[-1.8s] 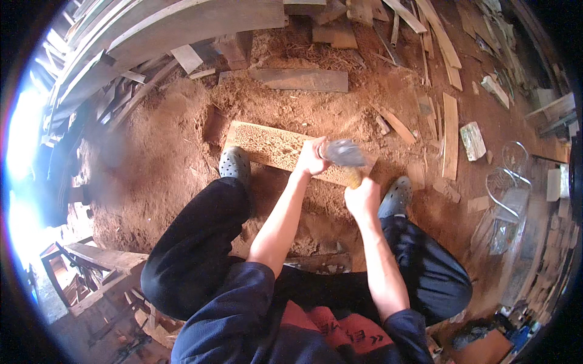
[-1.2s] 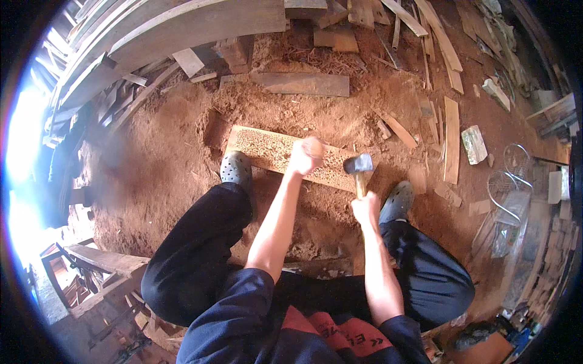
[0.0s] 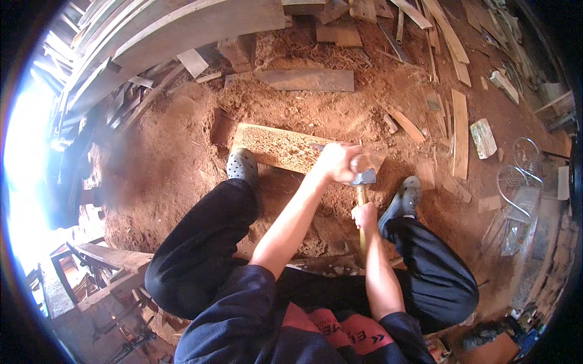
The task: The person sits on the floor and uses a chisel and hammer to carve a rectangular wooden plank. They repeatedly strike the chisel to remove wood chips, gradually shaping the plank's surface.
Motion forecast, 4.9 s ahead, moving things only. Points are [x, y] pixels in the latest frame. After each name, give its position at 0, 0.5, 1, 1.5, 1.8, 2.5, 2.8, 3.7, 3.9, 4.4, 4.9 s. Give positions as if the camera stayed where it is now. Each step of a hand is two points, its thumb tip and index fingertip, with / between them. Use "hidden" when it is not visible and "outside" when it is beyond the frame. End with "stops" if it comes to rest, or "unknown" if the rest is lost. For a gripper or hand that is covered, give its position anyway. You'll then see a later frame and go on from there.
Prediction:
steel hammer with yellow handle: [363, 198] [402, 185] [385, 185] [402, 193] [361, 187] [363, 211] [358, 197] [389, 190] [352, 181] [364, 181] [364, 197]
wood-handled chisel: [337, 155] [318, 153] [314, 154] [316, 155] [315, 157] [369, 191] [314, 158] [314, 156] [316, 152] [316, 157] [284, 144]
left hand: [357, 171]/[360, 156] [332, 158]/[327, 150] [331, 159]/[326, 151] [332, 160]/[330, 153] [328, 163]/[329, 155] [381, 211]/[385, 200] [330, 167]/[332, 157] [331, 161]/[328, 153] [333, 158]/[331, 150] [329, 164]/[327, 156] [287, 146]/[285, 138]
right hand: [354, 209]/[355, 215] [380, 192]/[390, 189] [369, 194]/[373, 192] [375, 188]/[386, 191] [349, 199]/[351, 198] [354, 204]/[355, 206] [347, 210]/[350, 211] [370, 194]/[375, 195] [349, 194]/[354, 194] [359, 193]/[364, 194] [360, 205]/[360, 208]

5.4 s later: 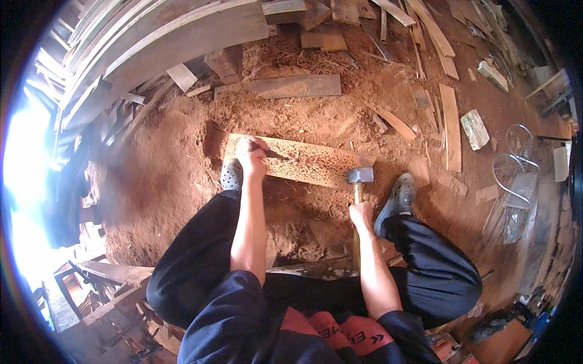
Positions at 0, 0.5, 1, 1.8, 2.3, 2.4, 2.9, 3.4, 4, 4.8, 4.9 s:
steel hammer with yellow handle: [359, 197] [354, 198] [422, 187] [371, 177] [368, 186] [365, 195] [362, 193] [383, 183] [400, 192] [360, 193] [354, 196]
wood-handled chisel: [265, 152] [306, 163] [313, 150] [307, 153] [291, 149] [260, 146] [305, 157] [308, 156] [303, 155] [302, 154] [273, 148]
left hand: [261, 142]/[262, 147] [322, 167]/[321, 159] [327, 149]/[323, 142] [322, 151]/[318, 144] [301, 148]/[298, 150] [252, 145]/[248, 140] [324, 161]/[318, 147] [324, 163]/[325, 150] [317, 161]/[319, 150] [318, 162]/[316, 145] [283, 148]/[281, 145]
right hand: [354, 207]/[354, 211] [345, 209]/[347, 213] [400, 189]/[413, 184] [363, 191]/[367, 187] [355, 195]/[358, 198] [356, 206]/[358, 208] [351, 203]/[352, 207] [366, 193]/[373, 188] [374, 194]/[383, 191] [351, 203]/[352, 207] [349, 208]/[349, 210]

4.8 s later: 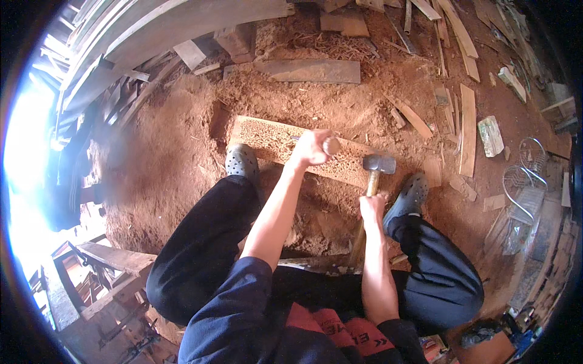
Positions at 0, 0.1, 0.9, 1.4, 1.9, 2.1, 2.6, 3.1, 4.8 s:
steel hammer with yellow handle: [372, 188] [365, 190] [370, 193] [446, 208] [400, 196] [396, 192] [381, 195] [372, 193] [455, 222]
wood-handled chisel: [316, 143] [287, 135] [329, 157] [332, 153] [329, 154] [326, 154] [327, 154] [332, 163] [342, 160]
left hand: [333, 153]/[332, 135] [297, 136]/[296, 133] [345, 165]/[346, 154] [351, 163]/[349, 151] [346, 162]/[347, 151] [342, 161]/[344, 150] [341, 163]/[342, 150] [351, 173]/[350, 166] [358, 168]/[359, 158]
right hand: [362, 198]/[362, 202] [359, 202]/[358, 205] [357, 204]/[359, 205] [420, 196]/[435, 198] [378, 197]/[384, 196] [375, 204]/[382, 199] [367, 202]/[369, 203] [361, 203]/[362, 208] [418, 207]/[427, 207]

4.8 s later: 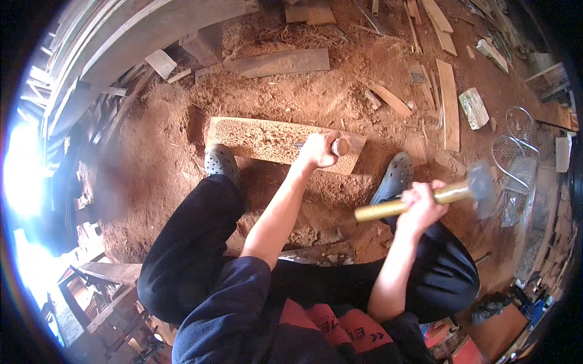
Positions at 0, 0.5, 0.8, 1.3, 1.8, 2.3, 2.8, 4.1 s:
steel hammer with yellow handle: [442, 196] [390, 178] [368, 181] [357, 178] [353, 178] [350, 177] [352, 176] [344, 171]
wood-handled chisel: [320, 146] [319, 143] [316, 144] [286, 130] [271, 129] [294, 148] [310, 152] [310, 152]
left hand: [336, 151]/[336, 141] [336, 149]/[337, 139] [334, 150]/[334, 141] [292, 140]/[293, 132] [277, 129]/[273, 118] [318, 157]/[326, 143] [338, 30]/outside unknown
right hand: [401, 184]/[411, 183] [374, 180]/[381, 179] [357, 190]/[357, 190] [345, 189]/[344, 194] [346, 189]/[346, 192] [344, 186]/[344, 190] [346, 186]/[345, 189] [339, 180]/[344, 181]

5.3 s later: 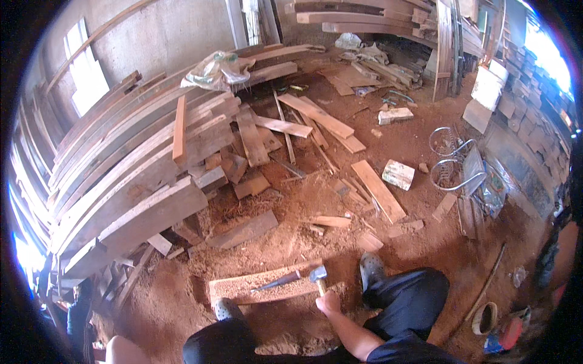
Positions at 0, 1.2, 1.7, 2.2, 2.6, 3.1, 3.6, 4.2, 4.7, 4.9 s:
left hand: [236, 336]/[223, 285] [218, 356]/[192, 293] outside/[181, 306] outside/[146, 348] unknown

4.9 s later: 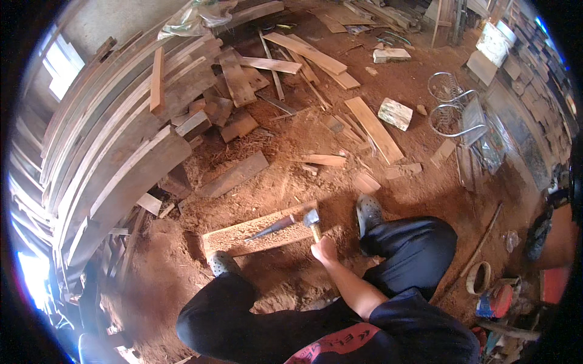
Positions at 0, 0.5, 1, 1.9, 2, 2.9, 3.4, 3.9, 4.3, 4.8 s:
steel hammer with yellow handle: [317, 235] [317, 236] [319, 236] [320, 235] [322, 234] [325, 236] [327, 235] [328, 235] [327, 233] [325, 226]
left hand: [115, 345]/[159, 353] [131, 315]/[165, 319] [130, 319]/[156, 313] unknown
right hand: [316, 246]/[321, 245] [314, 248]/[319, 246] [317, 246]/[322, 245] [320, 245]/[324, 244] [320, 245]/[324, 244] [325, 244]/[328, 246] [327, 242]/[330, 245] [325, 243]/[330, 245] [317, 244]/[322, 245] [320, 238]/[330, 235]

